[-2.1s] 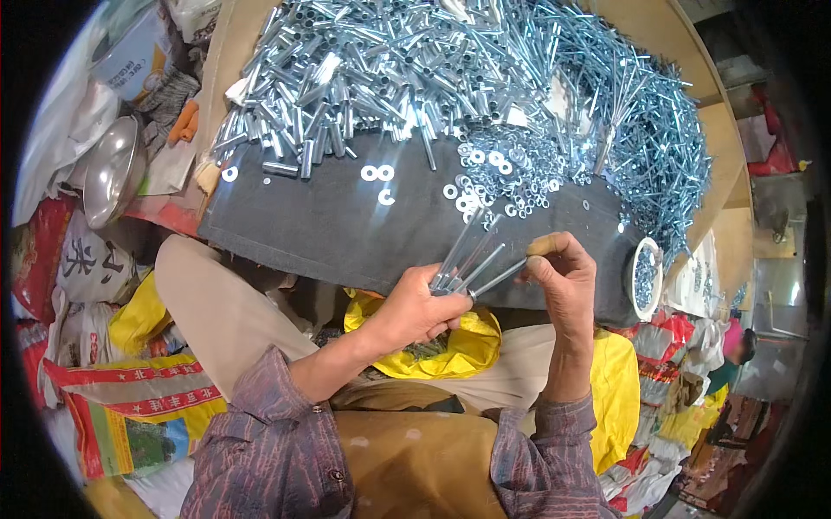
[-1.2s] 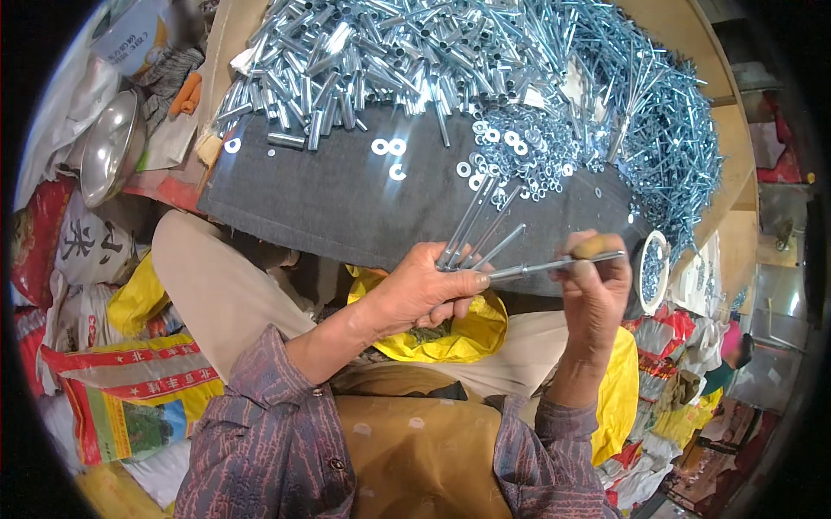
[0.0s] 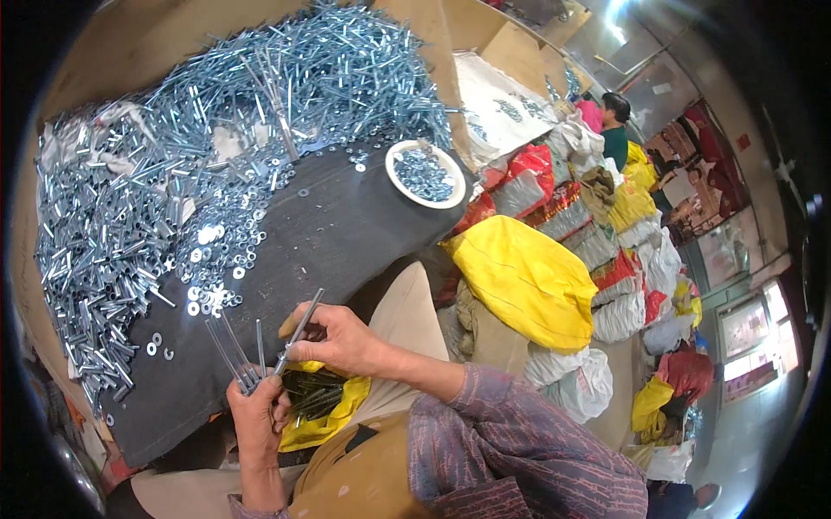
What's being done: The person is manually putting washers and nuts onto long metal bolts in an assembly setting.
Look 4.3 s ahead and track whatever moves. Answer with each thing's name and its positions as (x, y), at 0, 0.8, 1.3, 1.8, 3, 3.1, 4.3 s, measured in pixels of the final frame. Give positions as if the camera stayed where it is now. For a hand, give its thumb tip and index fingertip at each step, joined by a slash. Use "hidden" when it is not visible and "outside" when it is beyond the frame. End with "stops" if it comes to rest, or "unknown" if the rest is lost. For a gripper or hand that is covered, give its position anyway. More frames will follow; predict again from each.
bunch of long metal bolts: (241, 366) (248, 359) (255, 356) (254, 355) (316, 312) (316, 313) (264, 341)
long metal bolt: (297, 333) (305, 334) (314, 329) (317, 329) (376, 291) (378, 291) (312, 298)
left hand: (276, 376)/(268, 376) (281, 374)/(273, 377) (290, 370)/(282, 373) (292, 371)/(283, 373) (348, 329)/(342, 333) (349, 330)/(343, 333) (297, 346)/(297, 353)
right hand: (291, 346)/(296, 339) (297, 351)/(298, 344) (303, 340)/(313, 334) (311, 337)/(307, 322) (384, 277)/(368, 263) (384, 279)/(367, 265) (325, 230)/(322, 228)

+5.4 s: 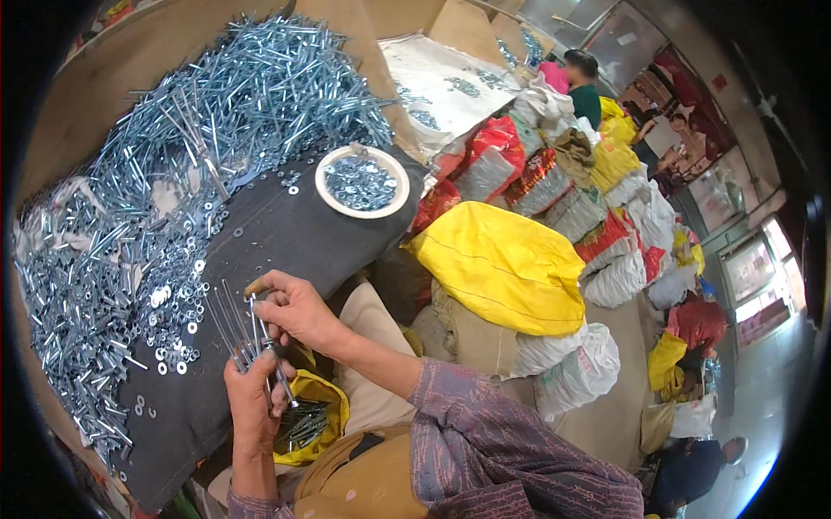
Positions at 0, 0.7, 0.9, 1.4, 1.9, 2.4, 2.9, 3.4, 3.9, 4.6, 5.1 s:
bunch of long metal bolts: (240, 340) (210, 337) (207, 340) (176, 325) (170, 315) (196, 308) (181, 326) (166, 346) (159, 341) (161, 343) (176, 337)
long metal bolt: (274, 357) (243, 350) (242, 352) (227, 341) (134, 429) hidden hidden hidden hidden hidden hidden
left hand: (267, 347)/(271, 346) (214, 322)/(216, 325) (213, 326)/(217, 329) (187, 324)/(199, 325) (189, 316)/(197, 314) (204, 307)/(209, 299) (211, 317)/(221, 310) (180, 343)/(192, 344) (175, 338)/(187, 340) (173, 337)/(184, 341) (193, 334)/(202, 336)
right hand: (256, 306)/(251, 296) (247, 342)/(241, 323) (248, 351)/(236, 326) (244, 349)/(219, 320) (165, 446)/(139, 432) unknown

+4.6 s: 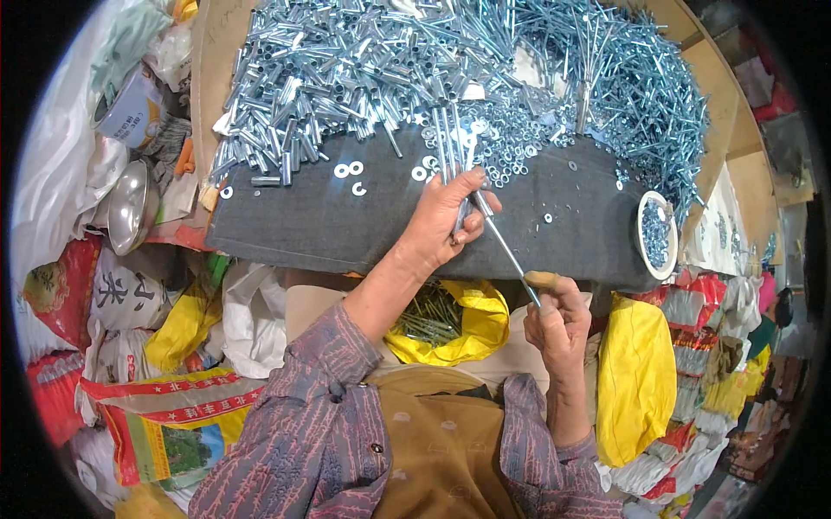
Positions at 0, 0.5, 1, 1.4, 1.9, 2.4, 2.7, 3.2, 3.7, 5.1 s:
bunch of long metal bolts: (453, 158) (469, 170) (466, 168) (463, 165) (470, 170) (459, 168) (479, 193) (467, 184) (467, 186) (522, 243)
long metal bolt: (509, 254) (500, 242) (500, 241) (502, 238) (504, 247) (499, 238) (509, 217) (495, 210) (490, 210) (539, 270)
left hand: (475, 169)/(478, 183) (496, 189)/(494, 197) (494, 188)/(495, 199) (490, 184)/(497, 199) (500, 192)/(498, 205) (488, 189)/(495, 194) (513, 214)/(517, 215) (500, 205)/(507, 212) (487, 203)/(499, 212) (534, 286)/(528, 287)
right hand: (543, 303)/(534, 279) (506, 285)/(517, 245) (504, 276)/(514, 237) (509, 280)/(512, 241) (517, 284)/(516, 246) (506, 280)/(506, 242) (531, 257)/(526, 240) (548, 207)/(535, 195) (515, 178)/(521, 174) (569, 245)/(564, 236)

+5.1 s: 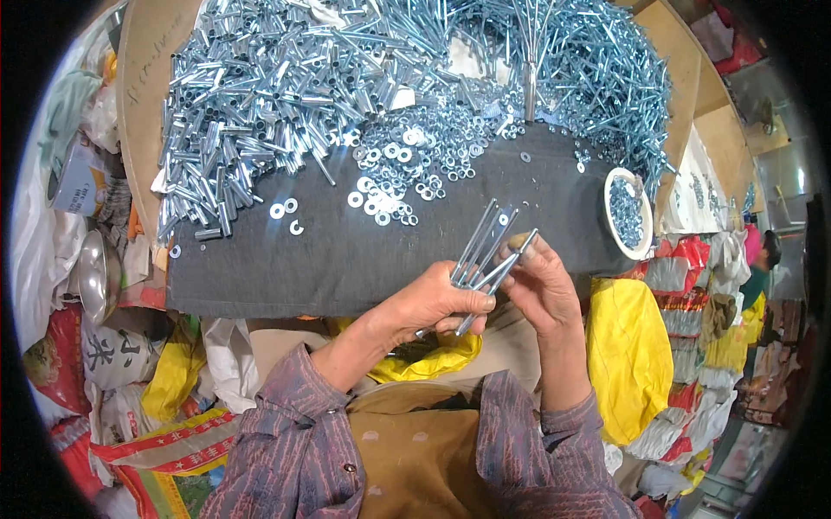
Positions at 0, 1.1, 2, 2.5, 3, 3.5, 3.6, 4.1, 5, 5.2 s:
bunch of long metal bolts: (475, 256) (449, 247) (424, 230) (451, 244) (444, 247) (446, 239) (438, 245) (417, 276) (414, 276) (412, 285)
long metal bolt: (497, 282) (502, 242) (482, 228) (526, 253) (516, 257) (519, 246) (512, 248) (493, 276) (481, 271) (457, 284)
left hand: (494, 301)/(489, 301) (479, 267)/(478, 280) (453, 260)/(443, 267) (473, 276)/(459, 279) (465, 281)/(454, 281) (474, 274)/(465, 273) (464, 278)/(457, 277) (448, 309)/(438, 312) (433, 306)/(426, 312) (422, 306)/(411, 300)
right hand: (528, 250)/(521, 240) (502, 248)/(498, 240) (494, 220)/(505, 213) (581, 228)/(580, 224) (548, 238)/(548, 232) (514, 249)/(512, 242) (500, 257)/(500, 241) (508, 261)/(505, 228) (466, 276)/(460, 267) (451, 278)/(452, 290)

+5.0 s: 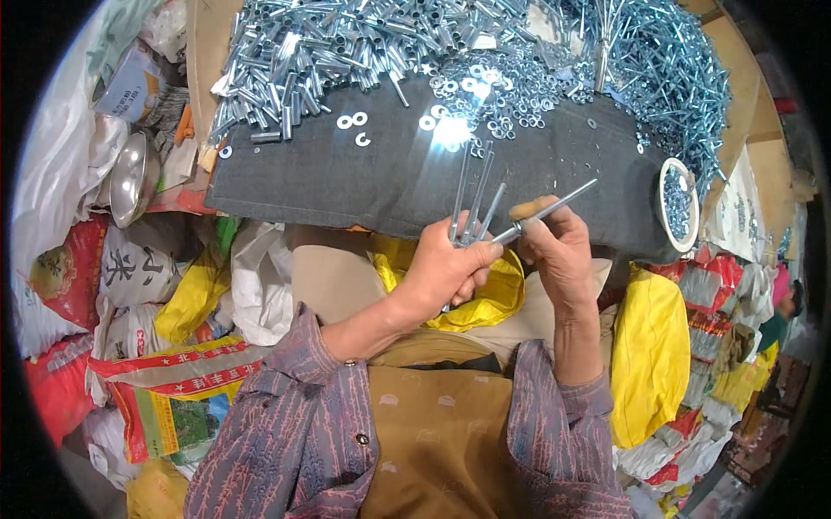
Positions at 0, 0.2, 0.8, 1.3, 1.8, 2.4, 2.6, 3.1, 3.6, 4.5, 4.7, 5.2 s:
bunch of long metal bolts: (473, 208) (469, 216) (427, 193) (432, 193) (450, 196) (456, 205) (458, 207) (461, 208) (444, 194) (456, 199) (468, 204) (462, 205)
long metal bolt: (540, 214) (514, 224) hidden hidden hidden hidden hidden hidden hidden hidden hidden hidden
long metal bolt: hidden hidden (449, 204) (446, 198) (487, 198) (497, 213) (497, 215) (502, 217) (501, 210) (506, 215) (517, 225) (527, 234)
left hand: (487, 241)/(478, 247) (476, 239)/(465, 232) (441, 190)/(461, 202) (450, 202)/(471, 195) (470, 222)/(469, 228) (476, 235)/(474, 237) (476, 236)/(475, 239) (479, 237)/(475, 239) (474, 234)/(469, 234) (477, 239)/(471, 238) (482, 245)/(478, 246) (482, 245)/(481, 252)
right hand: (524, 216)/(518, 207) (509, 216)/(507, 230) (425, 277)/(470, 187) (496, 142)/(500, 126) (523, 144)/(530, 140) (556, 156)/(561, 153) (562, 166)/(567, 163) (537, 181)/(536, 186) (574, 141)/(582, 124) (542, 199)/(543, 192) (550, 207)/(554, 201) (529, 235)/(536, 226)

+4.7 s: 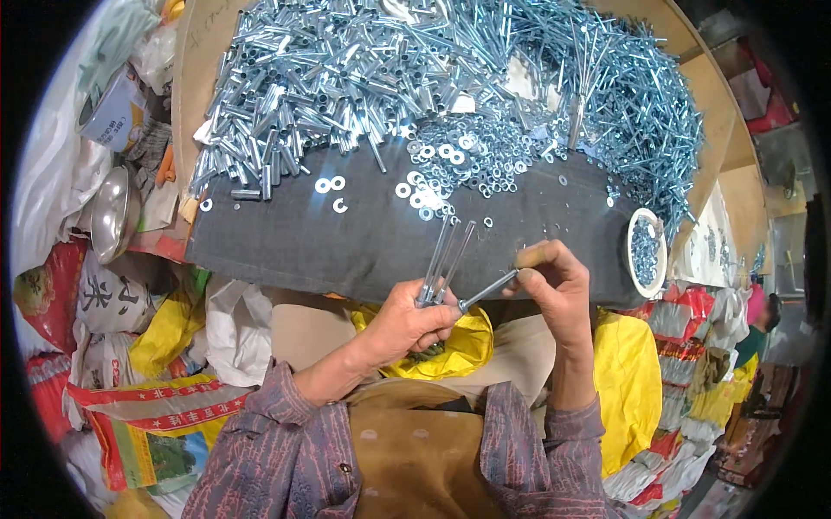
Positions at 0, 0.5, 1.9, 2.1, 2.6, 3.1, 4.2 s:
bunch of long metal bolts: (441, 270) (436, 271) (427, 269) (438, 294) (450, 273) (444, 269) (451, 276)
long metal bolt: (487, 291) (497, 300) (503, 284) (491, 289) hidden hidden hidden
left hand: (454, 309)/(449, 309) (453, 310)/(452, 316) (455, 303)/(448, 306) (450, 308)/(439, 302) (454, 303)/(463, 298) (449, 297)/(455, 289) (454, 304)/(458, 304)
right hand: (519, 273)/(523, 267) (498, 302)/(505, 293) (506, 300)/(499, 273) (479, 294)/(472, 288) (525, 199)/(524, 176) (535, 189)/(536, 182) (514, 248)/(514, 250)

